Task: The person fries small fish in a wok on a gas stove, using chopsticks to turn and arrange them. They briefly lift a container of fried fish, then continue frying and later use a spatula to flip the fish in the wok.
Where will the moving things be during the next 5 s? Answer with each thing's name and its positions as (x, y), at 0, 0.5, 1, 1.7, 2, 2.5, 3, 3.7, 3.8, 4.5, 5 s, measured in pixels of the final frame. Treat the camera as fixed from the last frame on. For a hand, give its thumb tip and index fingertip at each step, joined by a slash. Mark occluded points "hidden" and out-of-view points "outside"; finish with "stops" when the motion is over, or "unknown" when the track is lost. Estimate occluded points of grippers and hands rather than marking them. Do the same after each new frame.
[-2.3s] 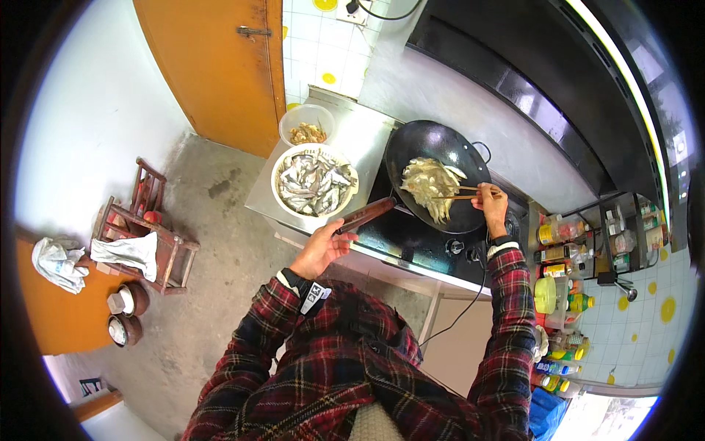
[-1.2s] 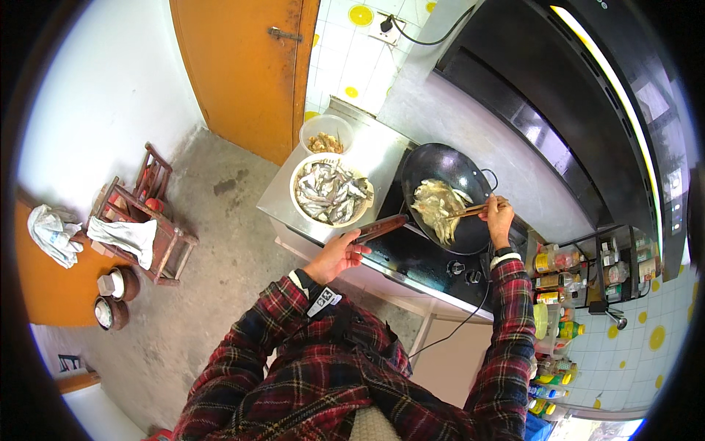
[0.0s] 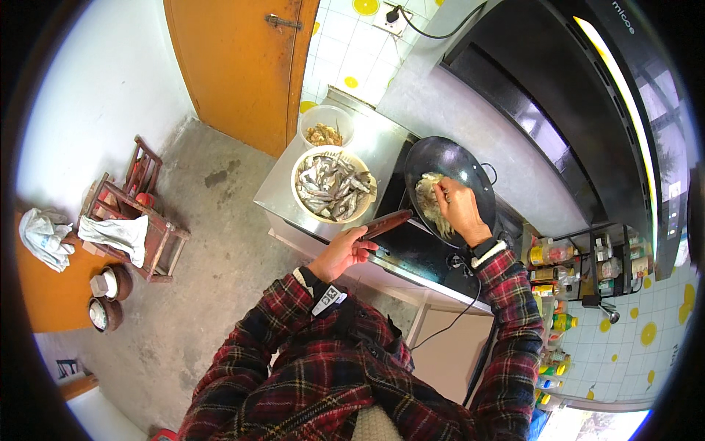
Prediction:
pair of wooden chopsticks: (439, 191) (450, 200) (462, 200) (461, 200) (467, 194) (463, 203) (458, 205) (456, 208) (460, 209) (456, 186) (457, 191)
left hand: (364, 226)/(372, 232) (362, 227)/(372, 233) (361, 227)/(371, 233) (363, 227)/(372, 233) (364, 228)/(372, 234) (363, 228)/(372, 235) (362, 228)/(372, 234) (362, 228)/(372, 235) (362, 228)/(372, 235) (365, 226)/(371, 234) (382, 246)/(374, 244)
right hand: (440, 186)/(444, 186) (469, 189)/(466, 194) (480, 189)/(475, 194) (489, 191)/(482, 196) (482, 183)/(479, 191) (478, 192)/(474, 198) (479, 192)/(472, 200) (468, 207)/(469, 207) (476, 202)/(473, 205) (473, 185)/(467, 188) (479, 187)/(471, 189)

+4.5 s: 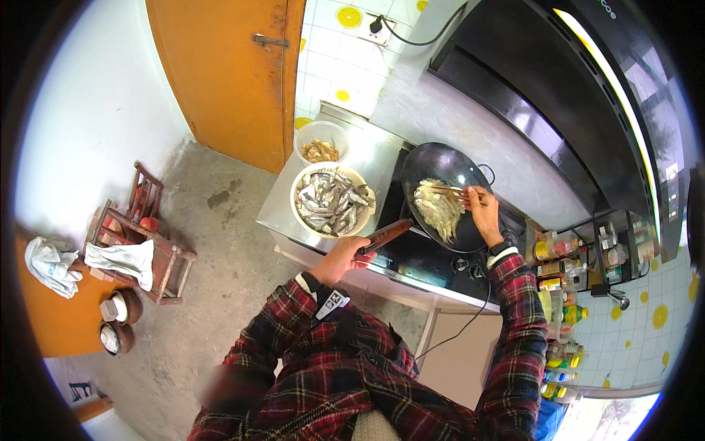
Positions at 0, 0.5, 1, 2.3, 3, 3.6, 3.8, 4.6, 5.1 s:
pair of wooden chopsticks: (454, 191) (455, 196) (495, 239) (467, 245) (461, 236) (462, 235) (452, 218) (434, 192) (468, 193)
batch of small battered fish: (438, 207) (441, 206) (448, 205) (455, 210) (456, 212) (453, 214) (447, 208) (435, 201) (442, 206)
left hand: (366, 239)/(373, 246) (384, 257)/(377, 255) (397, 274)/(392, 271) (401, 282)/(395, 281) (377, 279)/(376, 283) (396, 275)/(394, 281) (401, 278)/(399, 285) (366, 272)/(371, 277) (358, 273)/(364, 277)
right hand: (470, 188)/(465, 192) (477, 189)/(469, 192) (522, 248)/(512, 244) (484, 255)/(477, 250) (478, 237)/(469, 235) (482, 240)/(474, 236) (467, 218)/(461, 217) (443, 193)/(443, 192) (498, 196)/(484, 197)

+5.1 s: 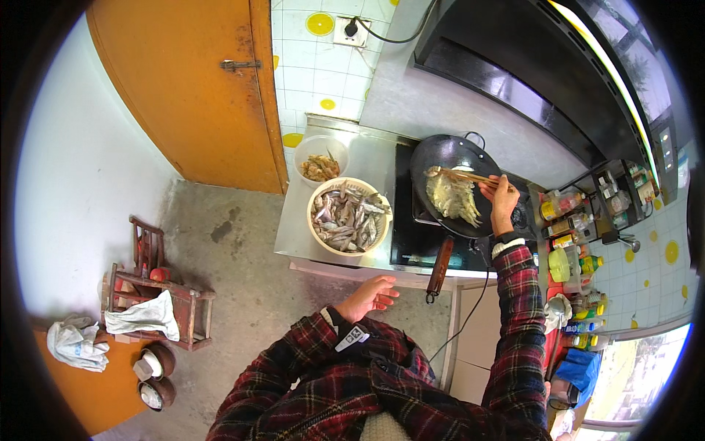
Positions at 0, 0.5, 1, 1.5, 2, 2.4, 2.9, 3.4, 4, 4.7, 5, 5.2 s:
pair of wooden chopsticks: (474, 178) (465, 162) (457, 176) (463, 194) (480, 222) (481, 228) (488, 225) (480, 225) (485, 231) (493, 219) (483, 214) (488, 215)
left hand: (390, 280)/(394, 281) (384, 288)/(388, 287) (390, 290)/(397, 287) (428, 274)/(429, 282) (438, 275)/(432, 279) (421, 265)/(413, 267) (402, 253)/(398, 251) (400, 247)/(395, 249) (375, 240)/(377, 242) (384, 246)/(378, 236) (373, 253)/(367, 250) (378, 260)/(377, 260)
right hand: (503, 174)/(490, 177) (496, 153)/(486, 158) (475, 164)/(470, 171) (481, 190)/(475, 193) (492, 223)/(489, 223) (493, 226)/(487, 228) (503, 224)/(497, 225) (498, 218)/(489, 221) (506, 226)/(494, 230) (510, 217)/(500, 218) (497, 210)/(490, 213) (502, 213)/(495, 214)

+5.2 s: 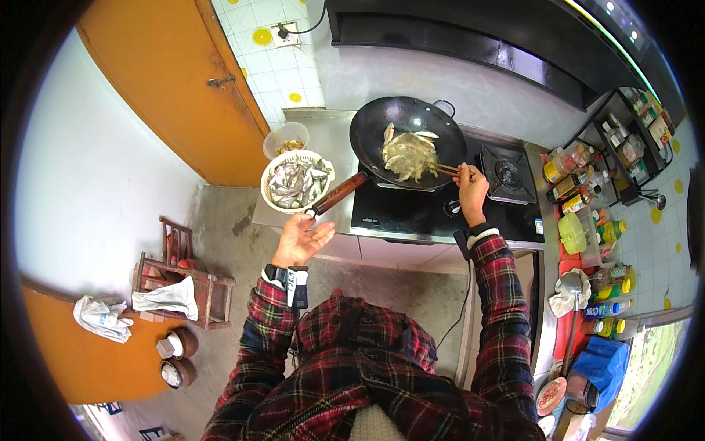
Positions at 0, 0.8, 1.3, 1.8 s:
pair of wooden chopsticks: (448, 170) (438, 178) (426, 167) (443, 165)
left hand: (310, 213)/(320, 218) (354, 190)/(367, 198) (330, 186)/(343, 193) (324, 189)/(337, 191)
right hand: (463, 164)/(459, 169) (461, 170)/(455, 176) (448, 157)/(442, 164) (458, 154)/(454, 161)

